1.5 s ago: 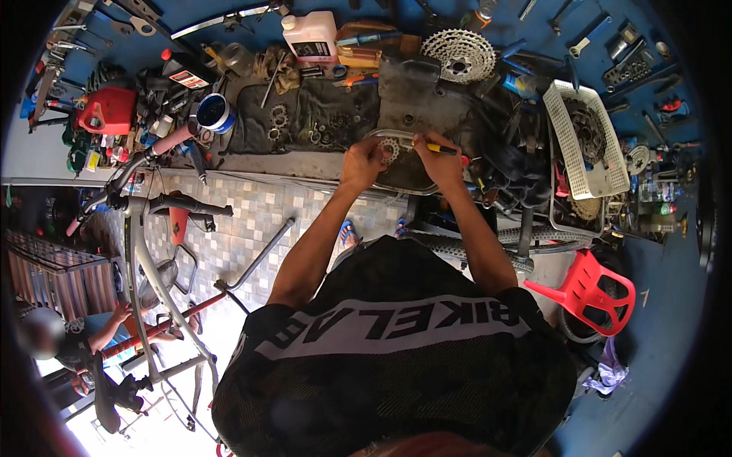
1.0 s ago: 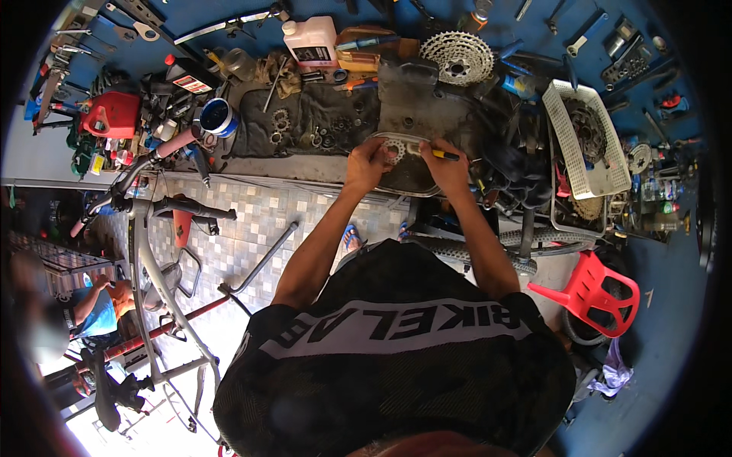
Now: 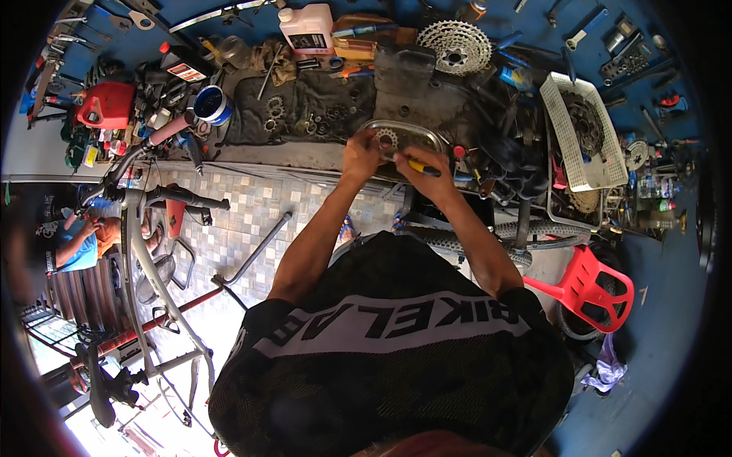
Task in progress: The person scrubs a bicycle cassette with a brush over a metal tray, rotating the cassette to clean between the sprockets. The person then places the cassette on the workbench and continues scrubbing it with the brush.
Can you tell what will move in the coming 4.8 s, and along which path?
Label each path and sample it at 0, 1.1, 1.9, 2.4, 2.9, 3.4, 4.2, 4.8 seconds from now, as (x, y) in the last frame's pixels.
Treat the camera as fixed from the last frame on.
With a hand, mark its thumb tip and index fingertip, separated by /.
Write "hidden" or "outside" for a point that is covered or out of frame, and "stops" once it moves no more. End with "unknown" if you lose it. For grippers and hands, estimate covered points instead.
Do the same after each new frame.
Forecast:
yellow-handled brush: (414, 165) (430, 158) (437, 159) (432, 162) (416, 149) (425, 151) (430, 155) (414, 144)
left hand: (376, 138)/(377, 132) (372, 144)/(378, 139) (377, 145)/(383, 138) (384, 150)/(378, 136) (374, 144)/(371, 138) (379, 145)/(376, 138) (376, 133)/(373, 123) (386, 143)/(387, 133)
right hand: (398, 160)/(403, 156) (413, 153)/(418, 150) (420, 160)/(420, 155) (420, 162)/(422, 156) (400, 144)/(401, 139) (408, 144)/(410, 140) (415, 149)/(413, 144) (401, 131)/(403, 134)

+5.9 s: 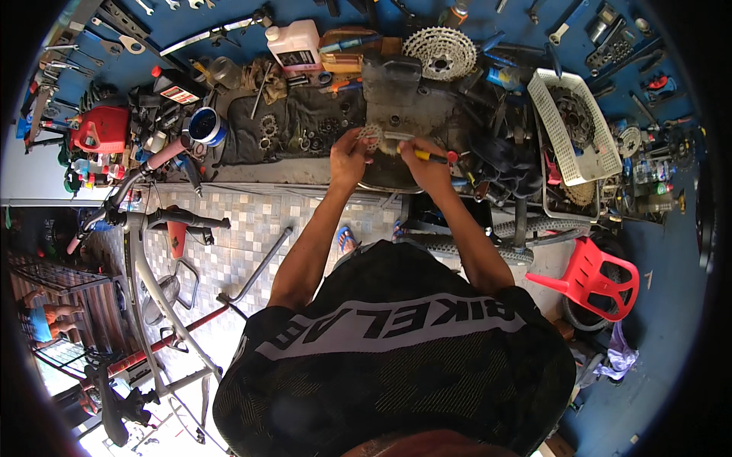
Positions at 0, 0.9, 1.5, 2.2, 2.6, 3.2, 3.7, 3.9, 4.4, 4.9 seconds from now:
yellow-handled brush: (417, 152) (429, 169) (420, 151) (410, 151) (417, 152) (418, 176) (403, 165) (402, 167) (414, 164) (406, 173)
small silver sprocket: (371, 139) (378, 160) (374, 151) (376, 150) (375, 153) (367, 147) (376, 148) stops
left hand: (365, 137)/(367, 130) (376, 158)/(379, 151) (367, 153)/(363, 145) (375, 153)/(374, 146) (372, 150)/(371, 143) (359, 145)/(365, 143) (366, 147)/(368, 144) (366, 148)/(369, 146) (366, 143)/(370, 142) (366, 143)/(367, 136)
right hand: (400, 143)/(404, 149) (416, 167)/(421, 164) (403, 144)/(406, 145) (391, 143)/(394, 146) (397, 143)/(400, 147) (405, 175)/(410, 170) (384, 162)/(390, 163) (389, 159)/(394, 157) (397, 159)/(401, 159) (388, 170)/(392, 166)

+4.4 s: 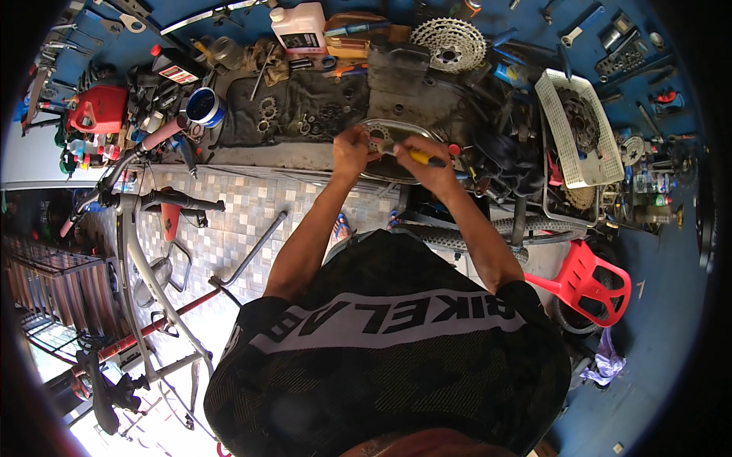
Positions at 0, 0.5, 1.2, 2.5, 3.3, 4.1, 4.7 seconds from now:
yellow-handled brush: (415, 155) (407, 164) (431, 161) (421, 141) (423, 169) (422, 144) (429, 152)
left hand: (367, 132)/(371, 130) (367, 131)/(369, 125) (380, 144)/(378, 129) (381, 137)/(378, 128) (376, 142)/(378, 131) (380, 142)/(374, 139) (375, 132)/(372, 126)
right hand: (398, 150)/(402, 150) (389, 160)/(393, 157) (417, 158)/(421, 156) (400, 132)/(404, 136) (411, 166)/(417, 163) (400, 134)/(404, 143) (411, 146)/(413, 153)

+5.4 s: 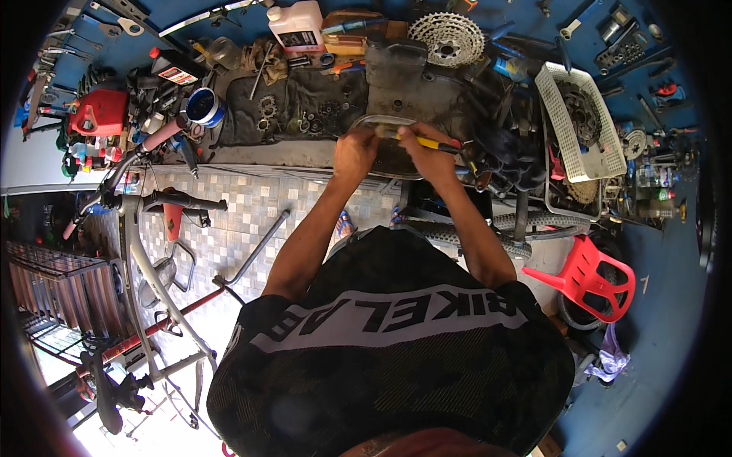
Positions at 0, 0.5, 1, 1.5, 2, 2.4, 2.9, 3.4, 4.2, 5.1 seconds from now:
yellow-handled brush: (422, 141) (426, 143) (416, 160) (422, 140) (428, 138) (432, 141) (413, 167) (423, 143) (422, 156) (420, 145)
right hand: (399, 132)/(402, 137) (403, 132)/(406, 139) (401, 160)/(402, 152) (398, 131)/(403, 136) (404, 124)/(404, 138) (415, 133)/(417, 139) (402, 168)/(409, 160) (405, 130)/(404, 137) (408, 151)/(406, 147) (398, 135)/(402, 143)

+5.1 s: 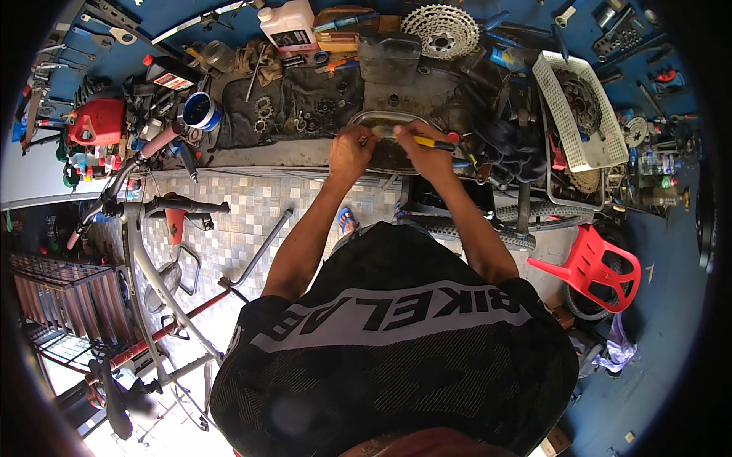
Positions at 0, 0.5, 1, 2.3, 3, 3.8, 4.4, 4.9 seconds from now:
yellow-handled brush: (419, 139) (425, 140) (422, 145) (424, 144) (416, 137) (440, 150) (448, 159) (455, 148)
small silver sprocket: (373, 136) (375, 140) (377, 134) (373, 137) (372, 139) hidden hidden (252, 118)
left hand: (372, 138)/(369, 135) (376, 139)/(371, 136) (377, 132)/(374, 133) (371, 138)/(368, 139) (371, 135)/(369, 140) (394, 121)/(391, 111) (251, 113)/(247, 113) (410, 146)/(402, 127)
right hand: (396, 130)/(400, 138) (406, 131)/(409, 139) (404, 143)/(406, 143) (407, 142)/(409, 133) (395, 129)/(395, 128) (425, 144)/(428, 143) (437, 151)/(442, 147) (443, 139)/(446, 136)

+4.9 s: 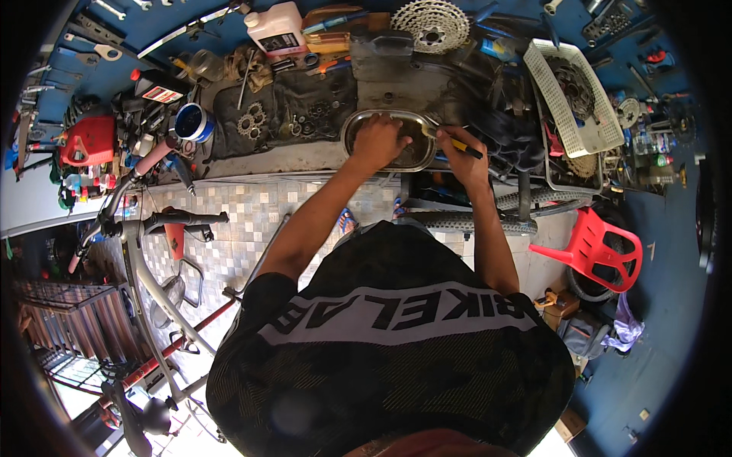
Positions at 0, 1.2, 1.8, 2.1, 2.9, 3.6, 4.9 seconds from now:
yellow-handled brush: (453, 142) (412, 134) (422, 127) (412, 139) (409, 146) (421, 141) (431, 141)
silver sprocket with wide center hole: hidden (380, 133) (382, 122) (379, 118) (380, 128) (379, 127) (378, 133)
left hand: (407, 142)/(397, 123) (376, 125)/(380, 117) (373, 120)/(377, 110) (371, 117)/(375, 108) (366, 122)/(364, 121) (374, 134)/(368, 114) (374, 138)/(372, 124)
right hand: (441, 133)/(443, 130) (391, 128)/(391, 124) (406, 119)/(406, 120) (396, 137)/(397, 131) (401, 147)/(400, 136) (406, 139)/(406, 136) (416, 137)/(427, 140)

